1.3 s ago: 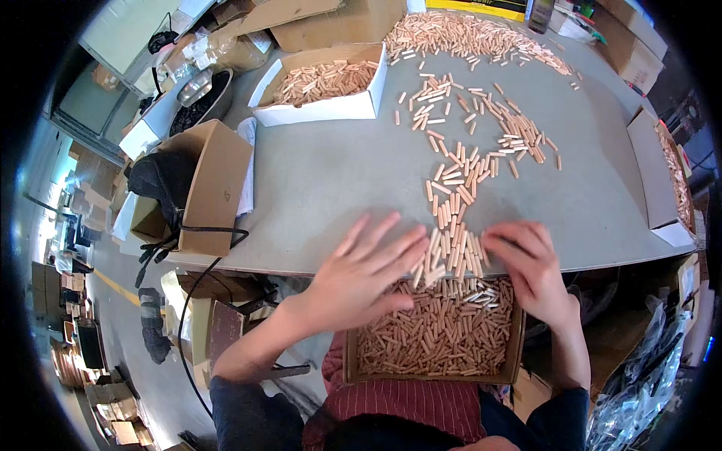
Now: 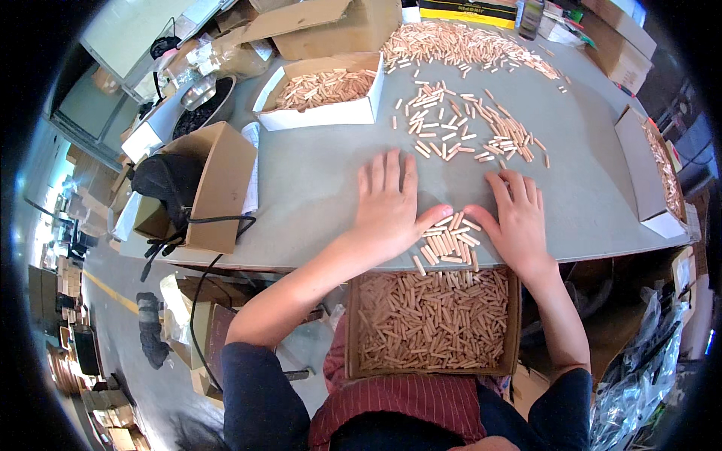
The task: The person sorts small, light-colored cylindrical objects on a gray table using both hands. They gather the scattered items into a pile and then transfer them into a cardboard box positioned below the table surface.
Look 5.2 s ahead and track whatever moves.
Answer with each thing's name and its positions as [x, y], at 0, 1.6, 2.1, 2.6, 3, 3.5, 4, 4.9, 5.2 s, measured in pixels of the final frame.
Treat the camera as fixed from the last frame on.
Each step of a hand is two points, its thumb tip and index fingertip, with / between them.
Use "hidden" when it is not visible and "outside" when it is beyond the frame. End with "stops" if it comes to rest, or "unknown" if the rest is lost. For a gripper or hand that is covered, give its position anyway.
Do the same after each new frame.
scattered bunch of wooden dowels: [474, 126] [437, 186] [437, 199] [447, 208] [441, 210] [439, 212] [443, 222] [455, 188] [455, 205]
left hand: [444, 211]/[406, 157] [434, 257]/[411, 182] [407, 192]/[397, 146] [403, 237]/[407, 185] [364, 241]/[383, 222] [385, 223]/[404, 201] [390, 206]/[412, 174] [445, 162]/[434, 126] [441, 220]/[450, 178]
right hand: [471, 208]/[492, 176] [451, 224]/[454, 164] [504, 206]/[495, 168] [517, 236]/[504, 197] [516, 232]/[496, 210] [513, 217]/[495, 196] [501, 214]/[483, 192] [480, 189]/[476, 153] [478, 224]/[464, 189]

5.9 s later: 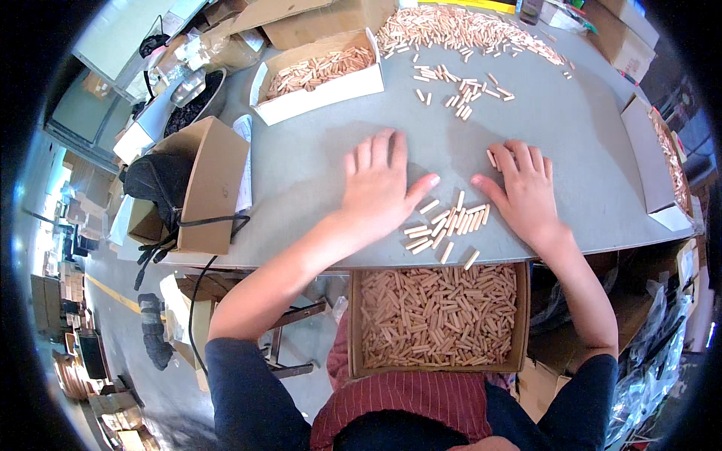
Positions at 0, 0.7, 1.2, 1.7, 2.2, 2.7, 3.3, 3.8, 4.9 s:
large pile of wooden dowels: [496, 34] [496, 34] [496, 34] [496, 34] [496, 34] [496, 34] [496, 34] hidden [477, 45]
left hand: [429, 181]/[398, 136] [428, 204]/[420, 154] [430, 213]/[443, 205] [325, 88]/[324, 71] [438, 214]/[447, 169] [399, 198]/[383, 153] [438, 179]/[413, 132] [417, 230]/[388, 156] [471, 87]/[431, 56]
right hand: [480, 180]/[496, 150] [488, 180]/[497, 153] [500, 180]/[499, 160] [504, 178]/[502, 151] [494, 201]/[477, 166] [488, 199]/[485, 163] [458, 190]/[474, 146] [499, 201]/[526, 141] [463, 30]/[472, 26]

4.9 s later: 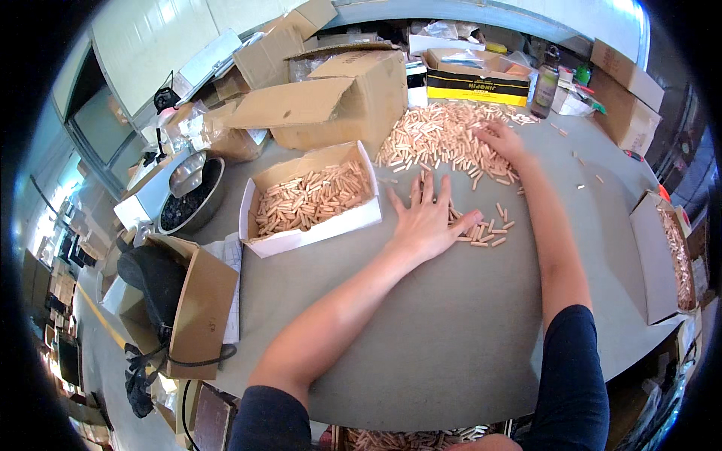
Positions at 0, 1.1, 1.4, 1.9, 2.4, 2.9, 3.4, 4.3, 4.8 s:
large pile of wooden dowels: [487, 152] [440, 312] [448, 306] [453, 307] [448, 299] [430, 304] [437, 306] [449, 311] [447, 315]
left hand: [478, 217]/[439, 175] [431, 377]/[408, 304] [446, 355]/[427, 276] [427, 389]/[421, 325] [433, 369]/[419, 296] [381, 376]/[351, 309] [404, 386]/[378, 310] [399, 395]/[394, 334] [419, 430]/[419, 365]
right hand: [473, 134]/[483, 126] [462, 343]/[470, 283] [455, 352]/[468, 293] [450, 376]/[465, 314] [449, 353]/[474, 284] [435, 387]/[450, 313] [449, 387]/[472, 316] [487, 384]/[520, 316] unknown

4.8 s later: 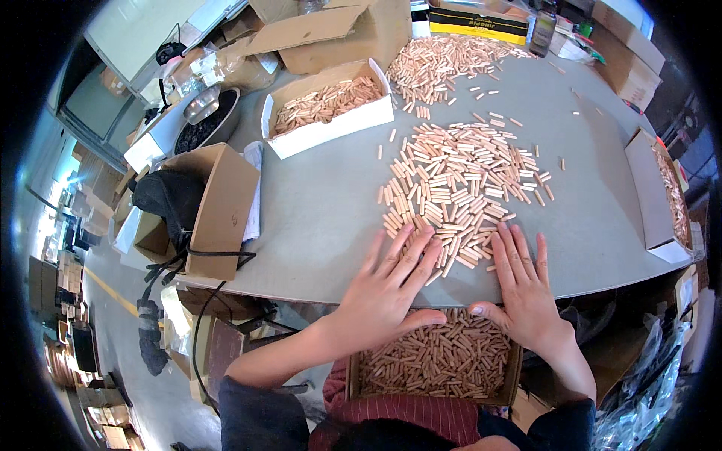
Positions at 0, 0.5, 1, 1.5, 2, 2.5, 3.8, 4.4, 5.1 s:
left hand: [436, 320]/[434, 241] [399, 310]/[404, 239] [389, 283]/[384, 218] [423, 288]/[439, 242] [352, 250]/[362, 223] [400, 251]/[400, 234] [449, 281]/[435, 213] [361, 262]/[370, 236] [373, 275]/[389, 267]

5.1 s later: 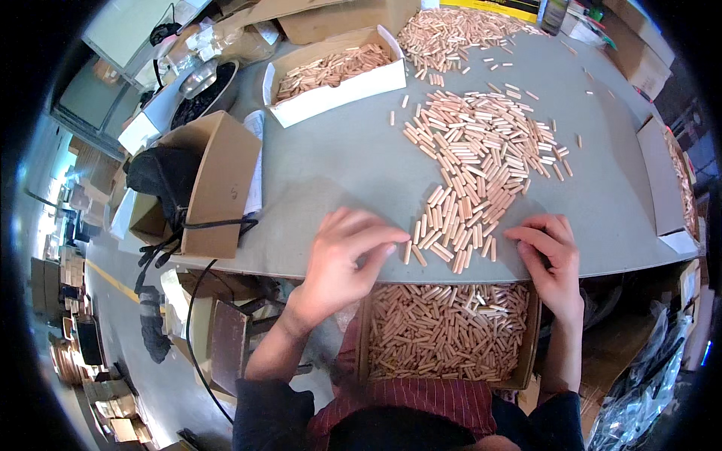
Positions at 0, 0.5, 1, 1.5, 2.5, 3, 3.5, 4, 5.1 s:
large pile of wooden dowels: [477, 163] [478, 162] [484, 144] stops
single wooden dowel: hidden hidden hidden hidden [467, 236] [454, 243] [455, 233] [468, 314] [480, 302]
left hand: [385, 250]/[404, 240] [403, 229]/[426, 206] [385, 228]/[405, 210] [410, 251]/[432, 246] [459, 230]/[473, 222] [438, 239]/[448, 233] [439, 229]/[447, 222] [456, 313]/[457, 305] [472, 303]/[473, 300]
right hand: [526, 247]/[513, 233] [519, 235]/[504, 217] [531, 237]/[518, 219] [520, 261]/[508, 246] [505, 245]/[494, 233] [509, 244]/[499, 232] [500, 255]/[485, 235] [476, 325]/[476, 302] [487, 310]/[482, 300]

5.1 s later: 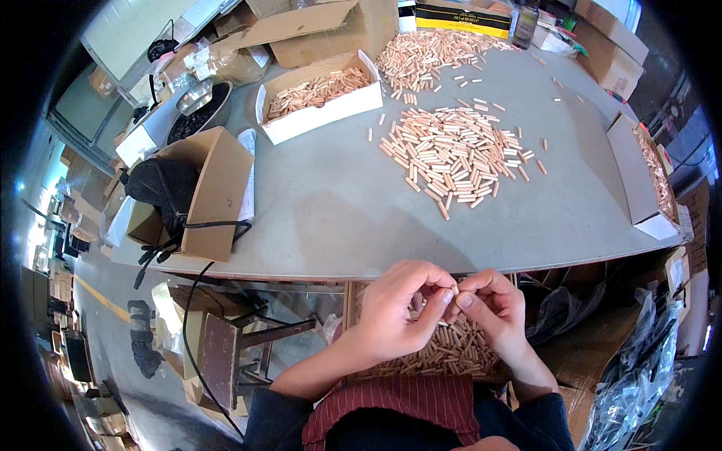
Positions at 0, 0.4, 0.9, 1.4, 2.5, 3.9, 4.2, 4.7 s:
large pile of wooden dowels: [453, 152] [453, 152] [453, 152] [453, 152] [453, 152] [450, 161] [444, 174] [442, 174]
single wooden dowel: [455, 291] [457, 291] [461, 305] [464, 319] [470, 320] hidden hidden hidden
left hand: [447, 292]/[447, 287] [452, 293]/[450, 292] [453, 309]/[454, 302] [456, 325]/[460, 318] [460, 330]/[462, 320] [439, 233]/[427, 169] [427, 263]/[411, 195] [428, 263]/[423, 187]
right hand: [463, 298]/[457, 290] [465, 300]/[462, 292] [470, 295]/[467, 286] [469, 305]/[469, 297] [476, 313]/[481, 305] [455, 250]/[456, 186] [452, 260]/[456, 197] [456, 264]/[459, 199]

